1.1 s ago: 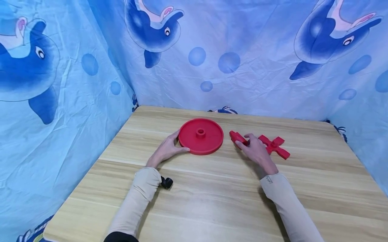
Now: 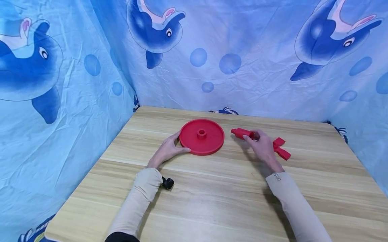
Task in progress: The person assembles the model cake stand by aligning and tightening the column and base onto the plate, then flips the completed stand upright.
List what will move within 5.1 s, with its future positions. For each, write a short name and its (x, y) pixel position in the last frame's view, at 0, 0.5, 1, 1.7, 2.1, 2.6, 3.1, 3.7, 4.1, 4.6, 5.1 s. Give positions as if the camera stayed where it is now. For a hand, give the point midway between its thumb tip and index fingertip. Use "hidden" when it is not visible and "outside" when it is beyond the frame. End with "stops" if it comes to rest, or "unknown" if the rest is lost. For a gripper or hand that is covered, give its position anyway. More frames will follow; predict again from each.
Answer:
red cylindrical column: (243, 134) (235, 131) (226, 130) (213, 130) (210, 129) (209, 128) (205, 126) (203, 127) stops
right hand: (245, 135) (236, 131) (226, 130) (214, 129) (212, 127) (208, 125) (201, 122) stops

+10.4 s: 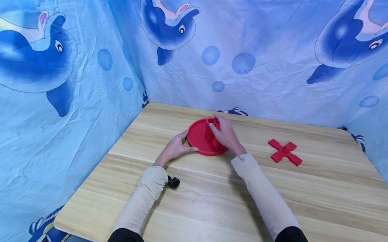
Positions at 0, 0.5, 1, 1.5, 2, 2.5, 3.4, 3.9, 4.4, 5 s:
right hand: (209, 120) (208, 120) (207, 121) (208, 121) (223, 125) (245, 130) (285, 141) (298, 149) (296, 159) (294, 161)

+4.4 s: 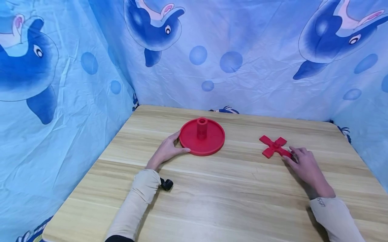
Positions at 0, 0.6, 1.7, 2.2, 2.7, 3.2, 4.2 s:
red cross-shaped base: (275, 147) (275, 147) (274, 144) (269, 140) (262, 140) (255, 140) (240, 138)
right hand: (286, 154) (284, 156) (285, 151) (280, 148) (272, 147) (265, 147) (249, 144)

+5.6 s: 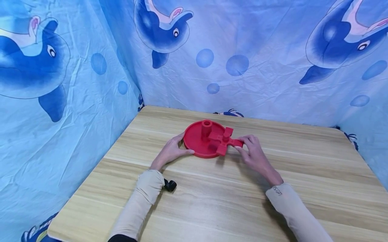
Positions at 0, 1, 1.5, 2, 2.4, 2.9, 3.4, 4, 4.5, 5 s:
red cross-shaped base: (226, 141) (217, 140) (213, 139) (211, 136) (209, 132) (208, 129) (206, 121) stops
right hand: (234, 145) (225, 143) (221, 141) (218, 136) (217, 133) (217, 125) (215, 122) (214, 123) (212, 127) (211, 130)

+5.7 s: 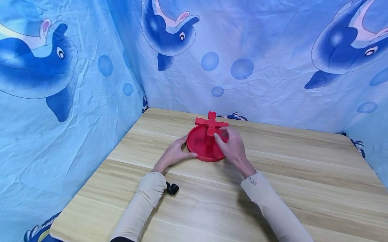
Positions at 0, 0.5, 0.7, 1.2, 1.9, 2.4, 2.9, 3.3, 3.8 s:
right hand: (214, 133) (222, 128) (221, 127) (220, 129) (218, 132) (223, 126) (222, 127) (220, 130) (222, 131)

